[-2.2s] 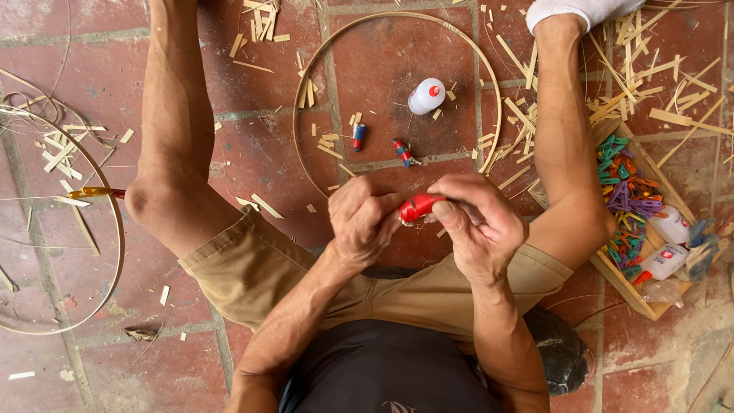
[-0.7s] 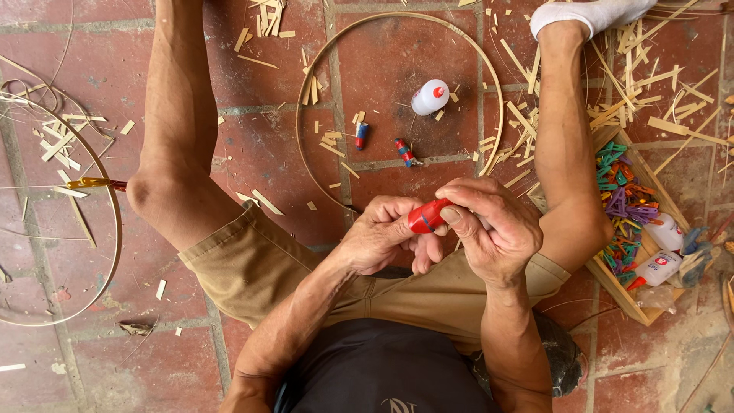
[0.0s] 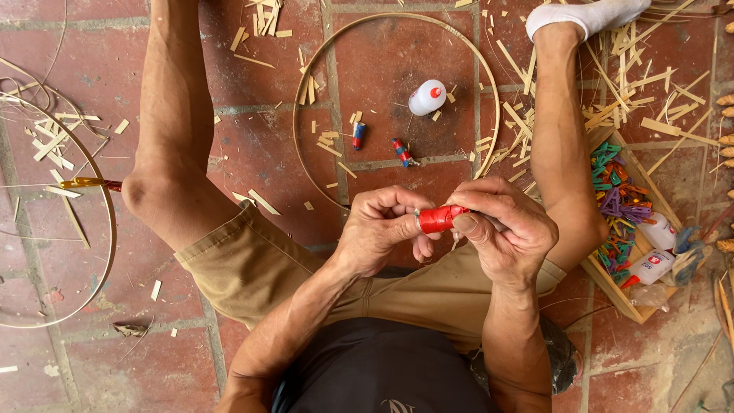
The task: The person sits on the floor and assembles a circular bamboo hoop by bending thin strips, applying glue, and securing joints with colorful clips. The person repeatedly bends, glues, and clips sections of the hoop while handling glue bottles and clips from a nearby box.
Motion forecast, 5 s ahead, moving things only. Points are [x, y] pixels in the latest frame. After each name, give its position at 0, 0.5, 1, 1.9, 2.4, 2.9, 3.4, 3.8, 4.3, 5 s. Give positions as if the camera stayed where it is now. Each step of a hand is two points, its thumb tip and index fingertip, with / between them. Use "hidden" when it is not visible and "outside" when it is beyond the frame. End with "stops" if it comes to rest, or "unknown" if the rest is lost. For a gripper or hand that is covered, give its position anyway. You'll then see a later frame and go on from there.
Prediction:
red taped finger guard: [440, 218] [435, 223] [436, 223] [434, 214] [422, 200] [432, 204] [424, 217] [422, 233] [425, 239] [426, 241]
left hand: [421, 217]/[430, 211] [419, 218]/[434, 226] [420, 220]/[435, 220] [420, 215]/[425, 222] [420, 210]/[416, 213] [422, 212]/[420, 224] [418, 219]/[405, 240] [417, 231]/[406, 243] [421, 236]/[410, 249] [418, 240]/[407, 250]
right hand: [458, 218]/[460, 196] [453, 225]/[459, 205] [460, 226]/[467, 207] [454, 225]/[471, 210] [455, 224]/[470, 208] [439, 225]/[460, 188] [453, 241]/[450, 225] [439, 244]/[444, 233] [439, 245]/[449, 237] [440, 244]/[448, 238]

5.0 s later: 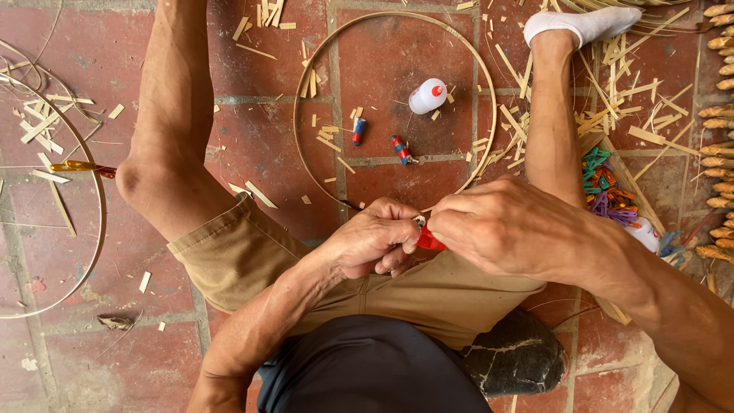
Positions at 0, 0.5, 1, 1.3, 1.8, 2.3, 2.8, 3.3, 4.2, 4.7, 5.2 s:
red taped finger guard: [428, 235] [421, 230] [440, 236] [432, 230] [436, 223] [443, 230] [425, 217] [434, 217] [448, 215] stops
left hand: [418, 235]/[408, 245] [417, 234]/[411, 243] [417, 231]/[415, 238] [413, 226]/[418, 226] [417, 229]/[422, 219] [409, 220]/[411, 205] [409, 217]/[431, 189] [413, 218]/[438, 200] [421, 221]/[439, 199] stops
right hand: [442, 237]/[451, 231] [442, 238]/[451, 231] [456, 253]/[443, 211] [453, 243]/[451, 214] [464, 223]/[459, 207] [459, 239]/[466, 228] [442, 253]/[448, 245] [454, 217]/[457, 199] [473, 213]/[476, 192] [478, 200]/[487, 182] [468, 225]/[465, 205]

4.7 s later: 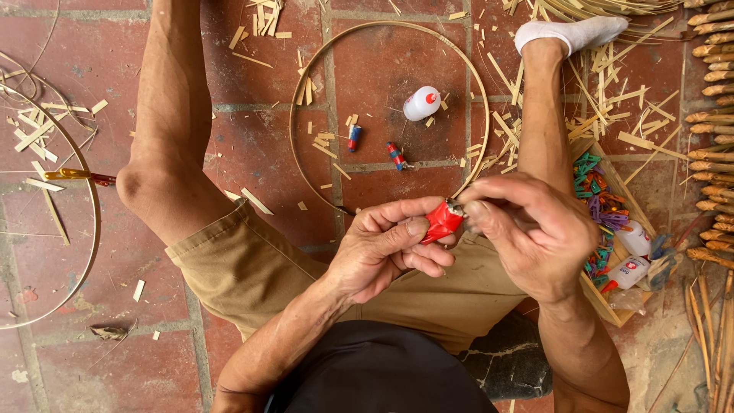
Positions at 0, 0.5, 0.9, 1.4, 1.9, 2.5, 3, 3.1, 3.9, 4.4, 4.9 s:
red taped finger guard: [443, 221] [443, 222] [429, 209] [435, 213] [436, 217] [431, 219] [431, 219] [429, 219] [434, 222] [435, 222] [433, 231]
left hand: [415, 220]/[439, 200] [418, 224]/[437, 198] [426, 226]/[425, 185] [428, 235]/[413, 172] [431, 242]/[414, 175] [427, 245]/[414, 179] [426, 247]/[419, 182] [424, 249]/[417, 182] [421, 242]/[419, 192] [421, 243]/[424, 187] [433, 244]/[431, 202]
right hand: [474, 204]/[483, 186] [465, 228]/[462, 209] [450, 234]/[457, 218] [458, 222]/[462, 208] [468, 244]/[456, 221] [443, 241]/[450, 234] [441, 241]/[452, 240] [443, 239]/[450, 239] [455, 242]/[456, 220] [452, 244]/[455, 212] [450, 235]/[453, 214]

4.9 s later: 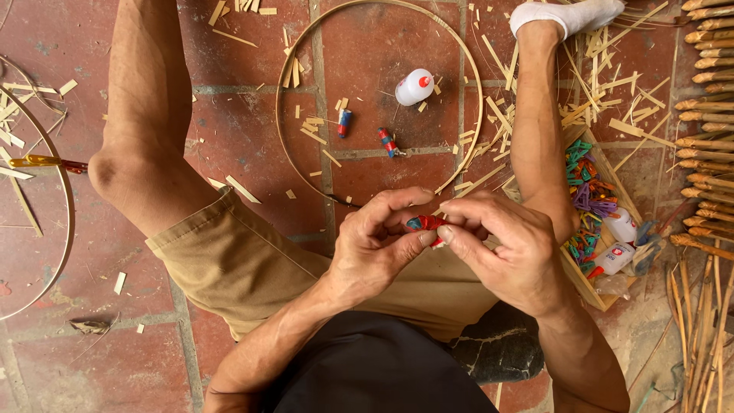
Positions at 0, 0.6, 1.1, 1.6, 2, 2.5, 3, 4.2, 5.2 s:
red taped finger guard: [428, 225] [417, 263] [410, 281] [411, 260] [410, 245] [404, 217] [395, 212] [413, 171] [382, 165]
left hand: [428, 237]/[426, 194] [414, 282]/[421, 285] [398, 294]/[414, 306] [390, 270]/[394, 292] [402, 269]/[410, 245] [392, 238]/[394, 225] [380, 224]/[384, 211] [391, 198]/[400, 182] [368, 169]/[370, 164]
right hand: [446, 229]/[449, 208] [427, 281]/[422, 233] [432, 282]/[422, 232] [438, 261]/[439, 243] [426, 260]/[428, 241] [415, 233]/[419, 223] [392, 229]/[399, 227] [412, 190]/[415, 189] [386, 214]/[408, 203]

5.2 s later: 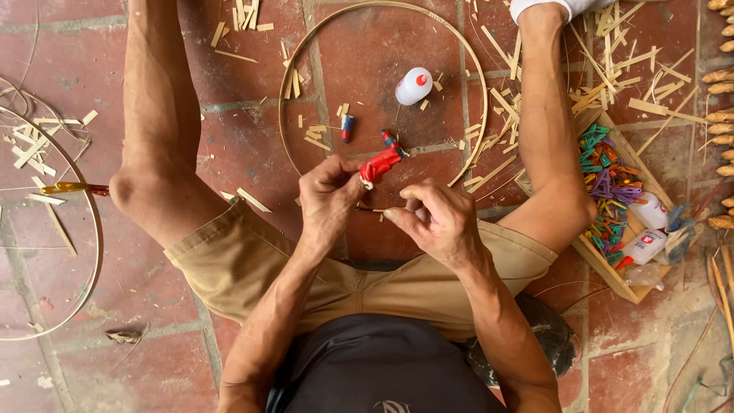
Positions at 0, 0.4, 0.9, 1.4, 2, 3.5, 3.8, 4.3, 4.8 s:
red taped finger guard: [380, 165] [402, 179] [397, 180] [393, 195] [402, 212] [406, 184] [414, 196] [396, 182] [400, 189]
left hand: [366, 171]/[368, 165] [383, 192]/[384, 178] [393, 185]/[393, 180] [392, 197]/[394, 202] [411, 209]/[418, 174] [402, 189]/[387, 190] [411, 193]/[391, 199] [410, 172]/[447, 165] [410, 183]/[433, 179]
right hand: [386, 212]/[406, 199] [398, 201]/[405, 201] [395, 206]/[404, 207] [408, 182]/[409, 171] [408, 189]/[407, 184] [408, 218]/[433, 204] [411, 219]/[439, 230] [400, 218]/[422, 201] [403, 220]/[420, 223]

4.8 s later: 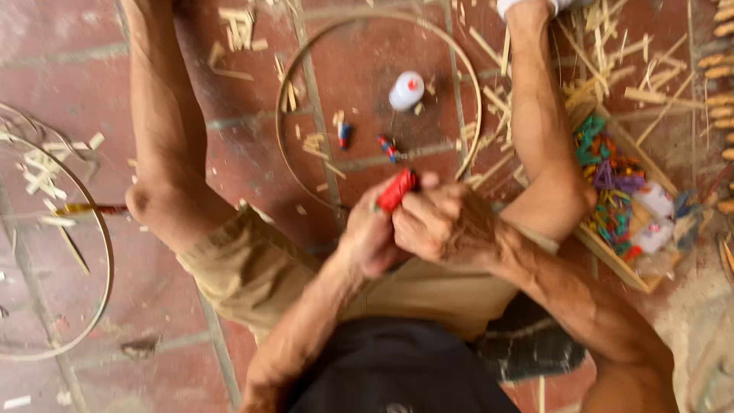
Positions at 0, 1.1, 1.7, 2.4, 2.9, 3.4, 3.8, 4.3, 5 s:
red taped finger guard: [396, 190] [381, 240] [291, 171] [341, 205] [373, 236] [367, 246] [356, 236] [337, 222] [320, 225]
red and blue striped finger guard: [389, 148] [389, 148] [389, 148] [419, 172] [412, 198] [406, 195] [399, 199] [396, 197] [407, 193]
left hand: [406, 184]/[428, 179] [398, 252]/[414, 212] [299, 166]/[330, 165] [350, 191]/[358, 180] [389, 234]/[385, 202] [381, 242]/[380, 201] [334, 222]/[393, 200] [342, 208]/[386, 207] [318, 214]/[368, 174]
right hand: [401, 221]/[417, 223] [379, 253]/[381, 228] [403, 149]/[410, 141] [429, 175]/[433, 145] [433, 203]/[440, 193] [418, 202]/[423, 178] [414, 203]/[423, 183] [420, 191]/[414, 170] [433, 179]/[422, 161]

